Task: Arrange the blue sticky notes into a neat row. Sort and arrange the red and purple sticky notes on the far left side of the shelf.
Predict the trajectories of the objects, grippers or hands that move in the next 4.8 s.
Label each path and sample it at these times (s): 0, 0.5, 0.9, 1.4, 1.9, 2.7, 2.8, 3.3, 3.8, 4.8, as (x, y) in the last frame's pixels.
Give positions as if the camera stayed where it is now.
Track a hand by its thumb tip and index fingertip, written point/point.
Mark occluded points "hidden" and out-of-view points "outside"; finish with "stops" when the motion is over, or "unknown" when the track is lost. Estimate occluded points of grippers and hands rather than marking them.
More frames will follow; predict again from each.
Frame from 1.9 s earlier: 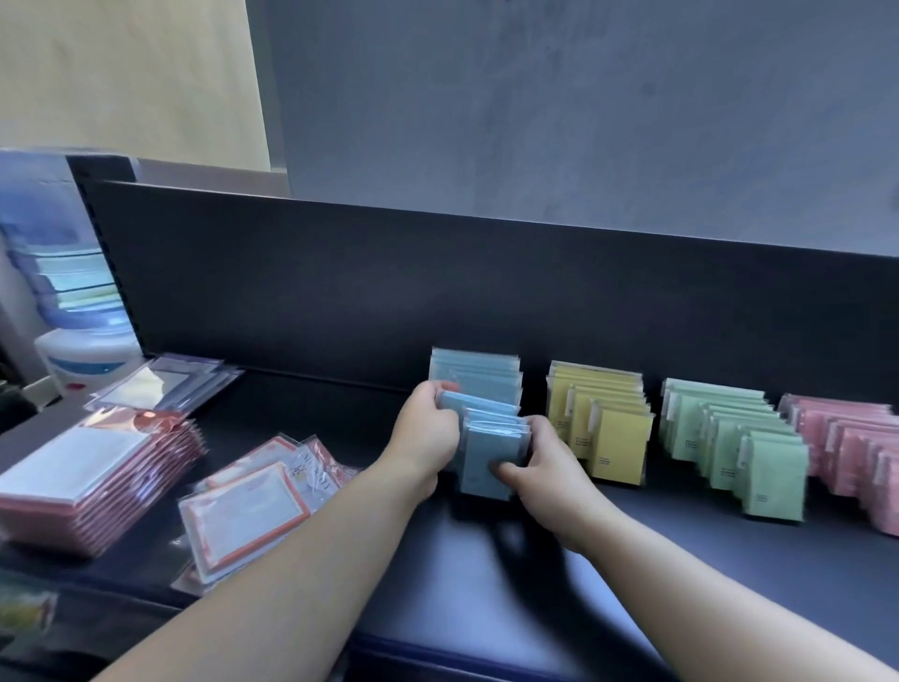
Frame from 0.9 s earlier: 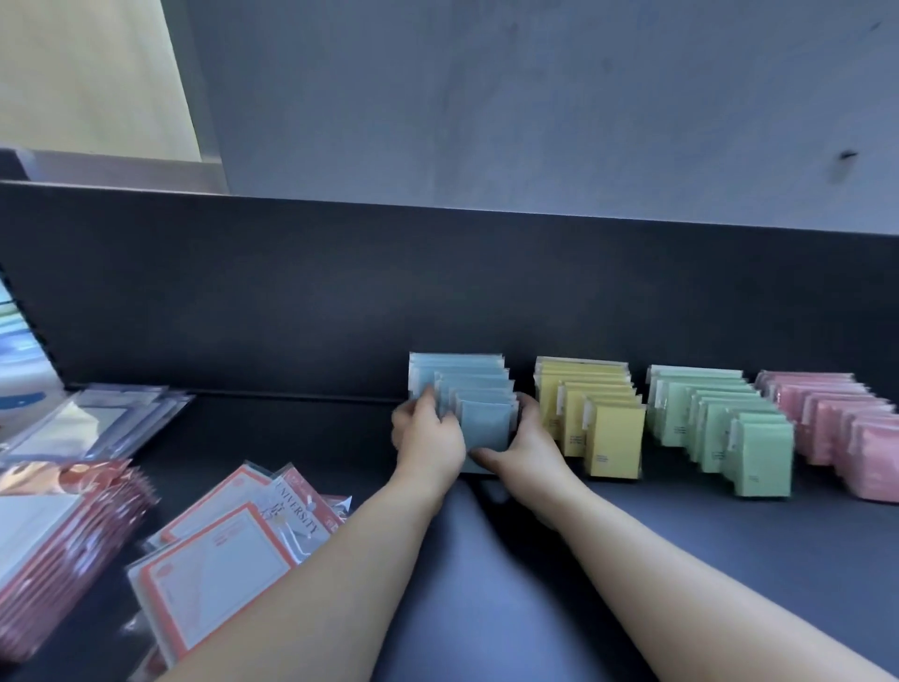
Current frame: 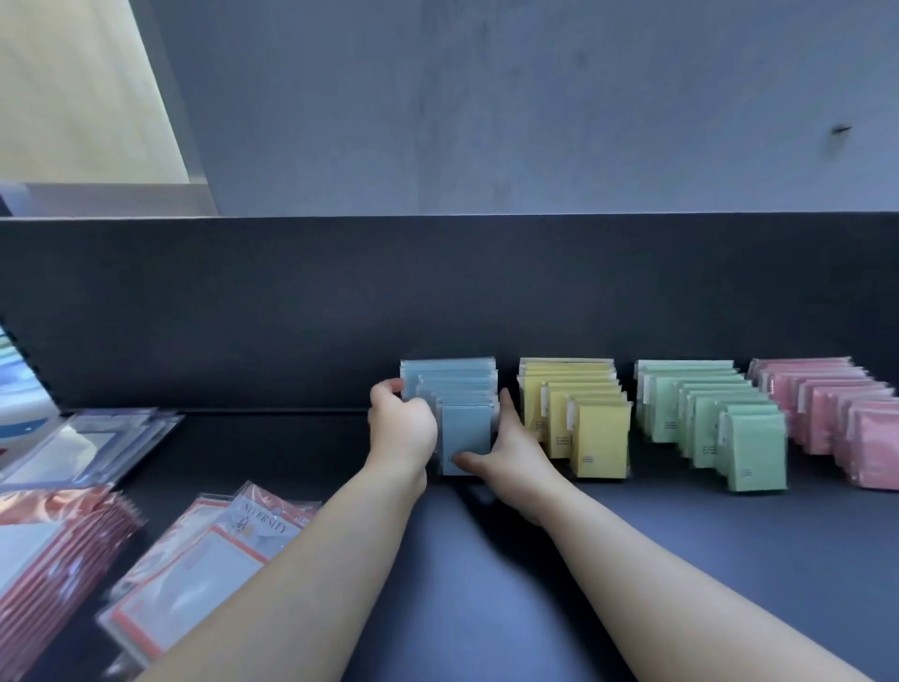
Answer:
red-bordered University note packs: (204, 574) (204, 574) (204, 574) (204, 574) (246, 573) (269, 582) (260, 583) (257, 593) (265, 576) (273, 495)
left hand: (411, 408)/(409, 381) (449, 446)/(468, 420) (437, 428)/(445, 400) (364, 481)/(337, 433) (193, 555)/(201, 538) (219, 491)/(237, 523) (203, 487)/(224, 539) (224, 519)/(228, 492) (214, 524)/(208, 540) (245, 511)/(216, 417)
right hand: (458, 456)/(486, 390) (473, 468)/(470, 407) (478, 465)/(473, 399) (434, 474)/(443, 393) (245, 570)/(298, 524) (270, 599)/(340, 555) (267, 594)/(337, 565) (236, 616)/(324, 519) (280, 615)/(344, 500) (254, 557)/(320, 444)

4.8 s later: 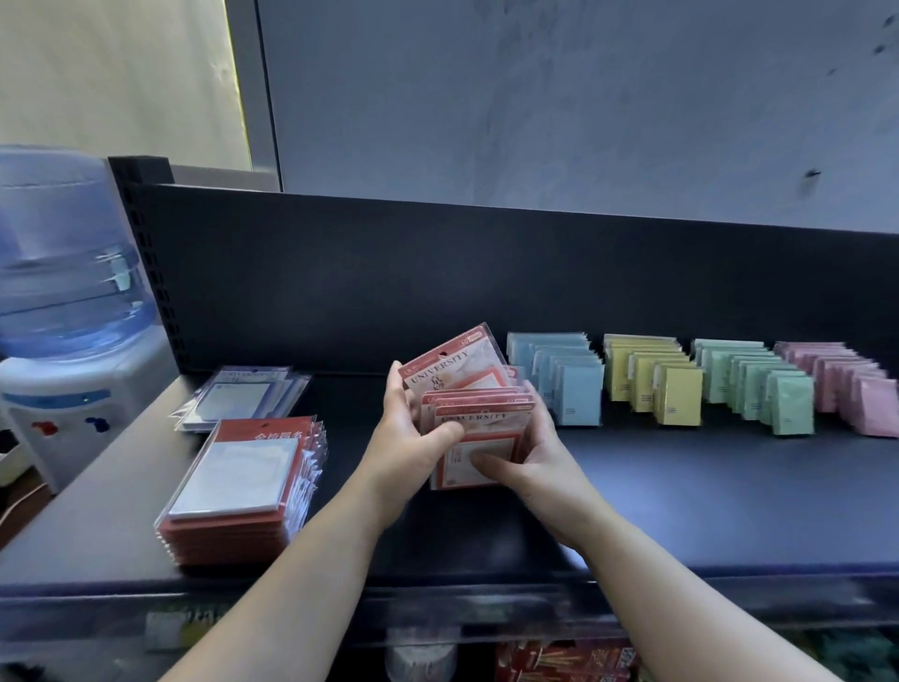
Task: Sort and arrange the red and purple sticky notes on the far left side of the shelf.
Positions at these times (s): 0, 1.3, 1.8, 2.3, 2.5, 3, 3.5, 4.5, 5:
red-bordered University note packs: (471, 419) (469, 384) (466, 356) stops
left hand: (457, 428)/(410, 360) (456, 422)/(447, 387) (449, 390)/(448, 353) (470, 395)/(418, 351) (476, 392)/(418, 347) (463, 390)/(419, 352) (455, 398)/(417, 349) (608, 442)/(595, 393) (823, 484)/(792, 448)
right hand: (470, 463)/(504, 380) (482, 431)/(489, 374) (479, 394)/(491, 360) (474, 408)/(502, 361) (488, 433)/(516, 372) (487, 434)/(472, 417) (484, 427)/(486, 397) (623, 422)/(609, 418) (893, 443)/(897, 440)

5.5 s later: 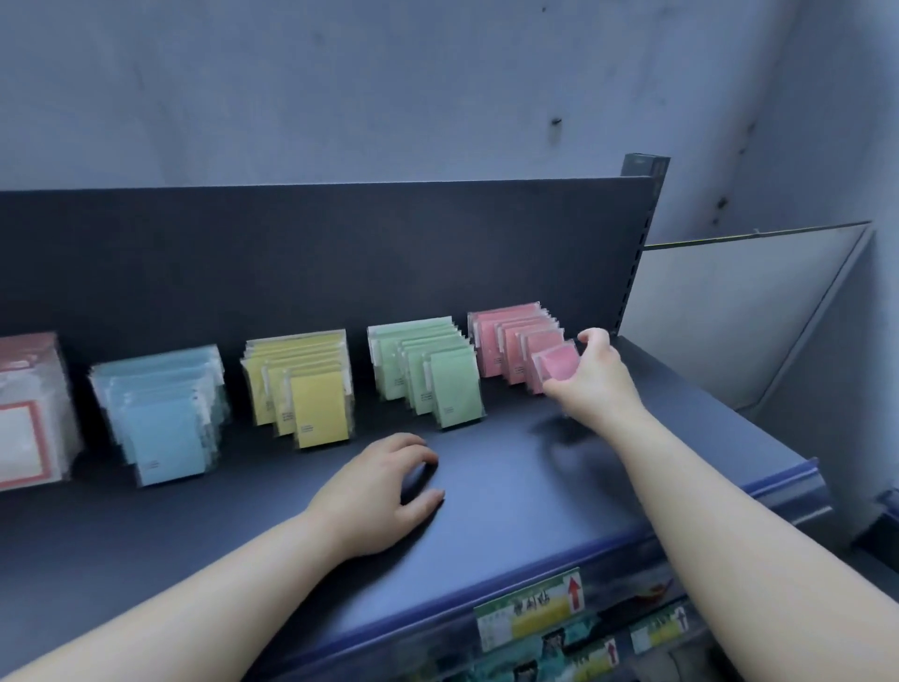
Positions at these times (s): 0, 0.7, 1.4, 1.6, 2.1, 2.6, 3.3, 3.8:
left hand: (445, 486)/(441, 452) (446, 488)/(442, 453) (444, 485)/(442, 450) (444, 485)/(442, 450) (420, 486)/(417, 445) outside outside outside
right hand: (548, 381)/(580, 338) (527, 368)/(576, 331) (526, 377)/(579, 327) (521, 381)/(585, 327) (461, 379)/(502, 312) outside/(22, 500) outside outside

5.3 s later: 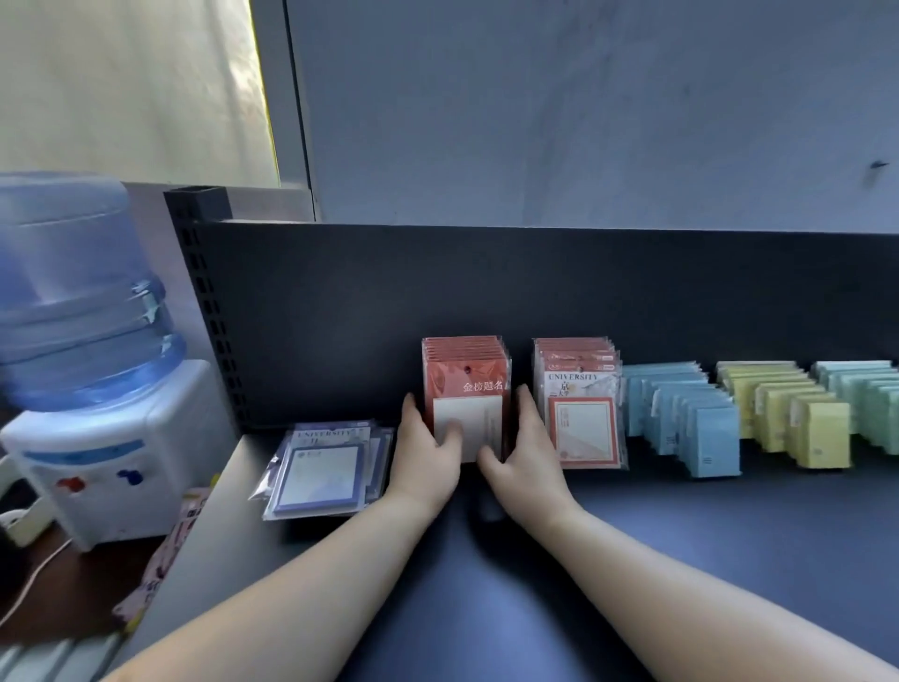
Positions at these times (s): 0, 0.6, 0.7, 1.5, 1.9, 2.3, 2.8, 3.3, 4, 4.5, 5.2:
purple University note packs: (323, 470) (328, 470) (330, 468) (327, 450) (327, 444) (343, 426) (342, 432) (361, 408) (358, 401) (342, 395) (345, 411)
left hand: (456, 424)/(424, 393) (303, 452)/(304, 448) (299, 454)/(311, 454) (301, 465)/(300, 425) (309, 448)/(304, 423) (309, 438)/(295, 410) (328, 442)/(317, 415) (332, 416)/(325, 387) (332, 441)/(304, 401) (379, 446)/(340, 374) (506, 591)/(454, 506)
right hand: (483, 448)/(522, 385) (348, 469)/(364, 435) (342, 478)/(354, 436) (372, 442)/(364, 414) (370, 441)/(365, 431) (408, 440)/(404, 439) (343, 494)/(354, 406) (370, 449)/(395, 395) (359, 455)/(390, 405) (438, 475)/(427, 463) (546, 496)/(566, 461)

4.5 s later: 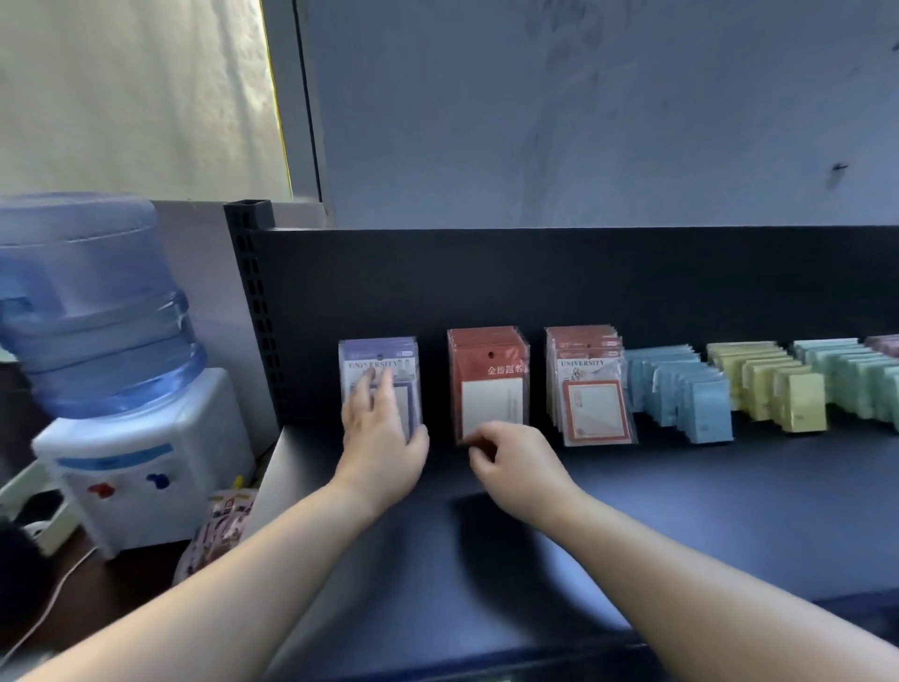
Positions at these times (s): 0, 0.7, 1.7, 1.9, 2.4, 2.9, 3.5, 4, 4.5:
left hand: (419, 422)/(381, 361) (538, 542)/(484, 477) (501, 608)/(463, 597) (495, 618)/(470, 574) (522, 602)/(473, 509) (515, 605)/(463, 503) (511, 579)/(450, 505) (505, 565)/(457, 509) (502, 566)/(456, 507)
right hand: (473, 444)/(461, 436) (566, 463)/(579, 435) (630, 559)/(637, 542) (616, 551)/(618, 505) (582, 484)/(583, 435) (570, 474)/(575, 428) (575, 480)/(582, 435) (573, 484)/(576, 439) (574, 466)/(583, 428)

